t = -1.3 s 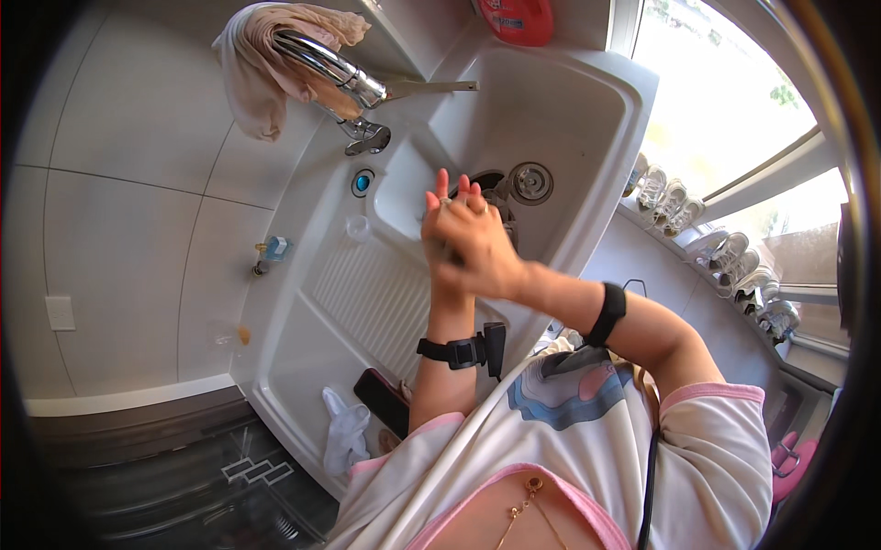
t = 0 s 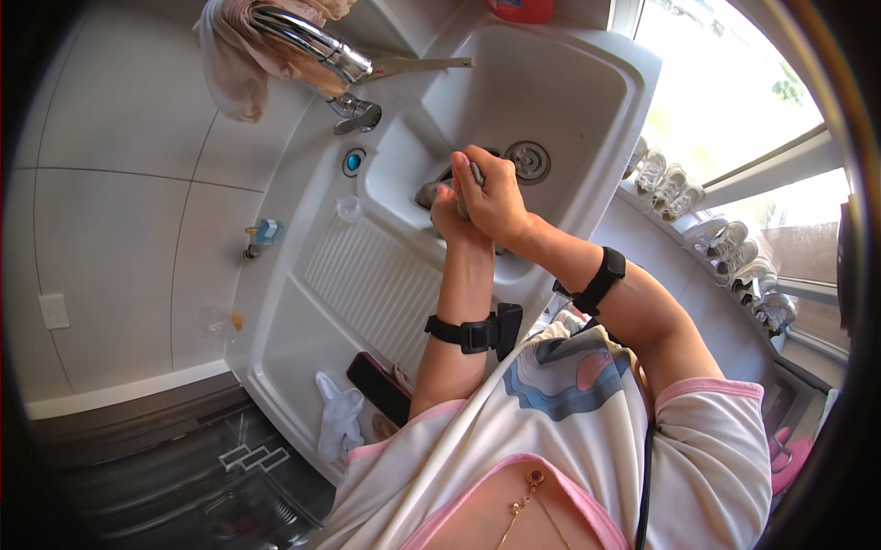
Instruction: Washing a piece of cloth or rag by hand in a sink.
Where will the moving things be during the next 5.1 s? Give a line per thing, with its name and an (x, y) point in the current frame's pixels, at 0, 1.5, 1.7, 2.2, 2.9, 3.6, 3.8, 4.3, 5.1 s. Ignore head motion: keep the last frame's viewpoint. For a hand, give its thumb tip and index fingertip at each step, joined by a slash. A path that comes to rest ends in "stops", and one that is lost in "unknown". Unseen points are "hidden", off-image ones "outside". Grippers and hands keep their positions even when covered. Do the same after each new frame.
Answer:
beige cloth sun hat with black-lined brim: (452, 188) (425, 182) (424, 194) (458, 207) (473, 207) (467, 175) (448, 184) (449, 183) (432, 191)
left hand: (442, 181)/(466, 161) (416, 170)/(441, 157) (412, 166)/(435, 152) (419, 158)/(429, 152) (438, 167)/(442, 169) (431, 163)/(491, 173) (442, 171)/(461, 162) (436, 180)/(445, 172) (441, 174)/(453, 165)
right hand: (453, 156)/(459, 168) (422, 242)/(416, 209) (420, 209)/(421, 182) (445, 169)/(437, 154) (466, 140)/(454, 159) (476, 177)/(452, 135) (477, 218)/(452, 155) (433, 145)/(423, 113) (361, 129)/(355, 127)

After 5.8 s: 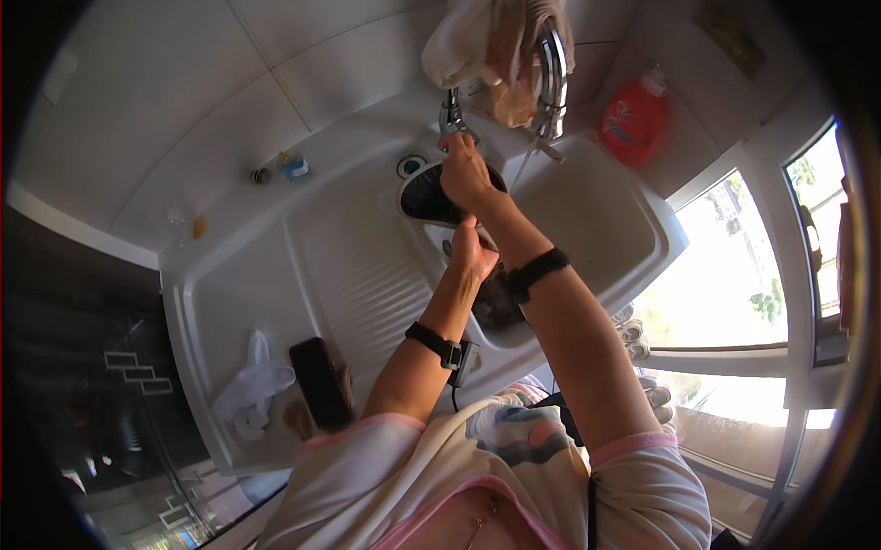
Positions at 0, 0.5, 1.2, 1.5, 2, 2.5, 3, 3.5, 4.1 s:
beige cloth sun hat with black-lined brim: (449, 213) (479, 221) (490, 236) (501, 216) (491, 212) (462, 202) (454, 208) (493, 250) (488, 215)
left hand: (474, 202)/(492, 197) (448, 189)/(476, 185) (476, 217)/(467, 195) (482, 179)/(482, 174) (438, 166)/(449, 170) (493, 216)/(496, 194) (464, 182)/(491, 180) (477, 204)/(507, 212) (425, 160)/(451, 167)
right hand: (450, 158)/(446, 139) (517, 536)/outside outside (506, 255)/(521, 212) (517, 201)/(512, 186) (479, 197)/(485, 187) (484, 182)/(493, 189) (483, 165)/(488, 169) (493, 230)/(499, 204)

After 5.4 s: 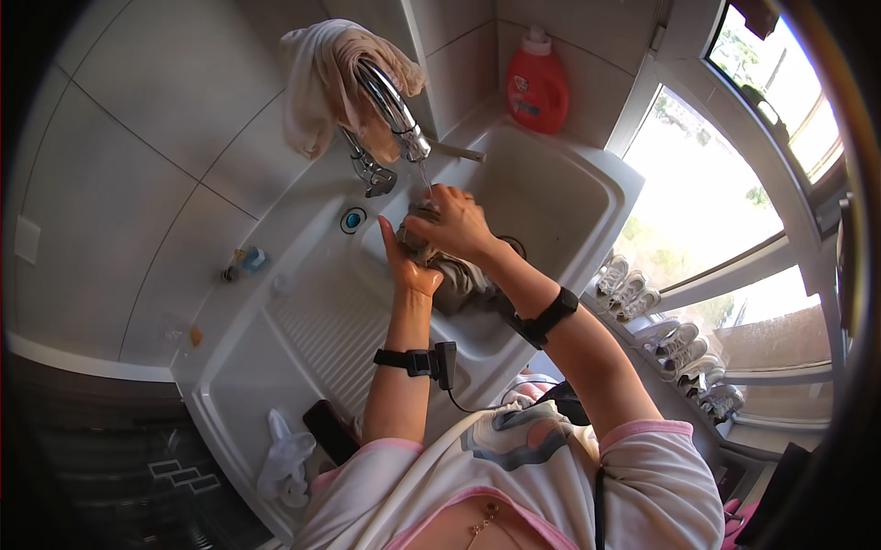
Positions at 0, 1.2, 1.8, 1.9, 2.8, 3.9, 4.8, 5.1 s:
beige cloth sun hat with black-lined brim: (440, 258) (428, 260) (435, 243) (416, 252) (424, 232) (427, 254) (435, 252) (441, 240)
left hand: (380, 216)/(426, 203) (402, 235)/(421, 222) (414, 232)/(437, 222) (413, 228)/(438, 217) (413, 210)/(436, 209) (408, 224)/(442, 227) (413, 215)/(432, 209) (422, 199)/(444, 204)
right hand: (412, 223)/(432, 189) (424, 215)/(432, 210) (404, 274)/(415, 245) (398, 267)/(407, 246) (419, 223)/(429, 217) (418, 266)/(421, 240) (427, 220)/(425, 215) (437, 199)/(431, 201)

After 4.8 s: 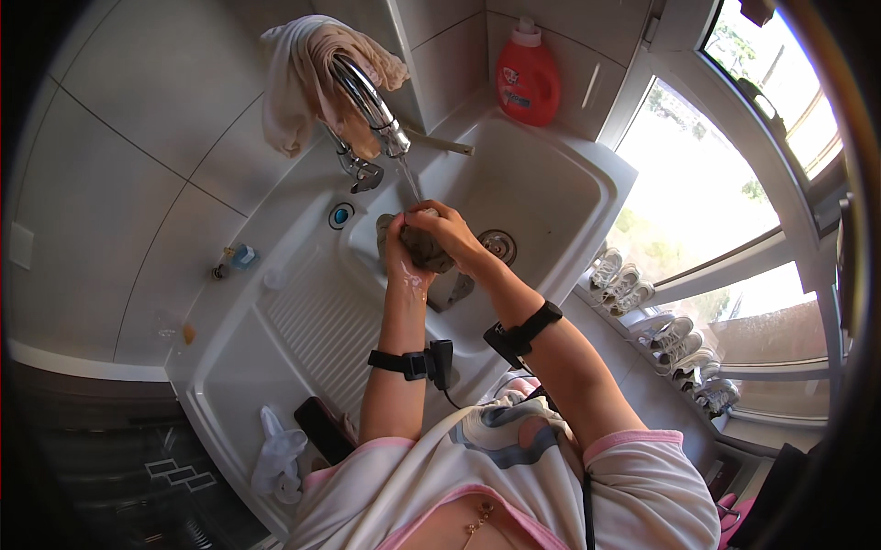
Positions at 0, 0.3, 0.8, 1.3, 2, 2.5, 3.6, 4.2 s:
beige cloth sun hat with black-lined brim: (424, 246) (431, 234) (426, 232) (423, 224) (413, 222) (407, 243) (420, 232) (435, 249)
left hand: (402, 209)/(422, 202) (410, 192)/(433, 197) (410, 189)/(429, 198) (414, 194)/(435, 198) (381, 190)/(406, 189) (355, 221)/(407, 202) (399, 206)/(415, 219) (394, 189)/(409, 184)
right hand: (416, 213)/(415, 208) (426, 192)/(421, 194) (416, 229)/(423, 204) (416, 201)/(426, 193) (406, 267)/(431, 203) (420, 263)/(413, 232) (406, 230)/(411, 216) (428, 220)/(443, 201)

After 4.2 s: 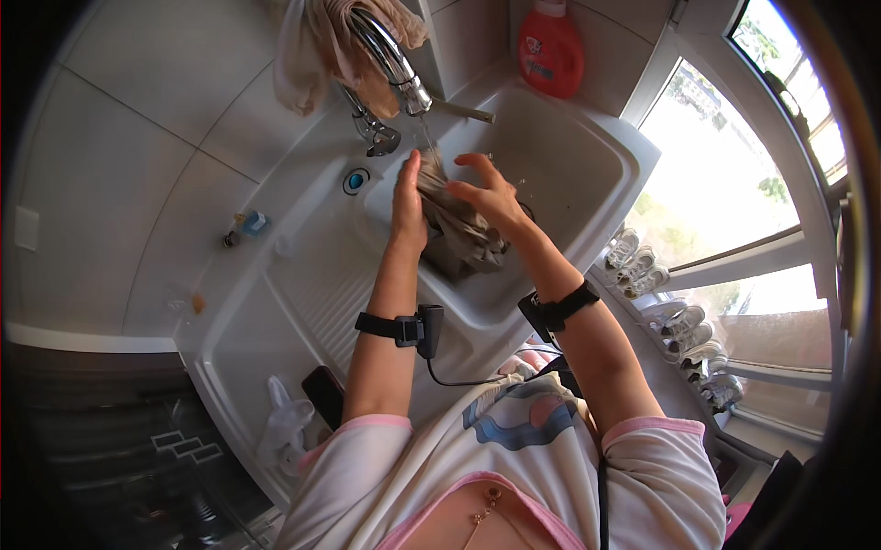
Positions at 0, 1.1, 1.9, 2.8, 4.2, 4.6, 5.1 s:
beige cloth sun hat with black-lined brim: (452, 217) (436, 200) (465, 238) (462, 221) (421, 209) (419, 211) (386, 174)
left hand: (411, 154)/(426, 150) (426, 169)/(445, 176) (469, 246)/(461, 240) (458, 234)/(446, 207) (478, 229)/(463, 206) (390, 187)/(398, 176) (311, 157)/(315, 133)
right hand: (445, 187)/(460, 169) (421, 188)/(429, 180) (457, 201)/(451, 192) (482, 183)/(480, 187) (427, 208)/(442, 190) (438, 243)/(446, 194) (460, 203)/(462, 204)

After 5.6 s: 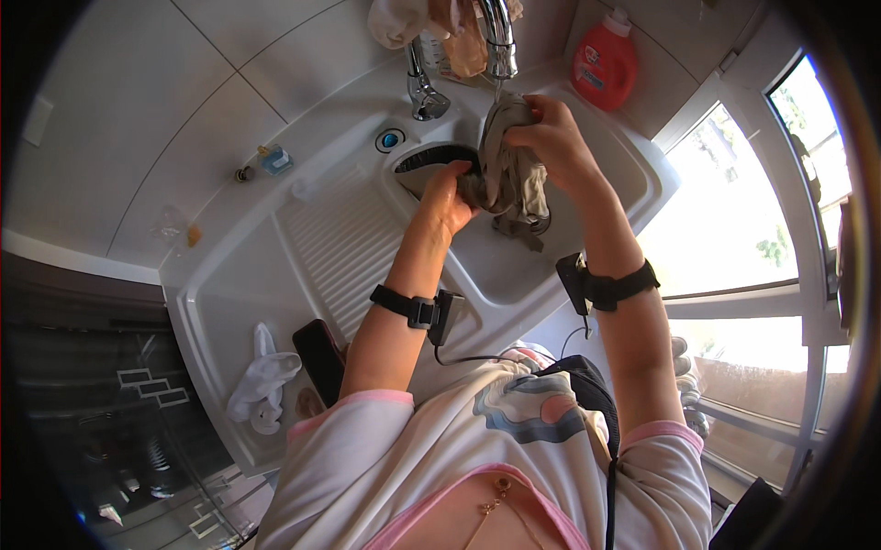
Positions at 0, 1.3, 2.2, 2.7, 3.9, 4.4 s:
beige cloth sun hat with black-lined brim: (501, 168) (499, 187) (491, 183) (497, 191) (499, 178) (497, 182)
left hand: (473, 161)/(478, 164) (483, 171)/(471, 134) (449, 197)/(452, 190) (449, 203)/(454, 198) (454, 204)/(459, 201) (444, 167)/(502, 169)
right hand: (509, 131)/(510, 105) (498, 163)/(508, 145) (499, 148)/(499, 140) (521, 128)/(512, 132) (537, 109)/(517, 114) (505, 148)/(505, 139)

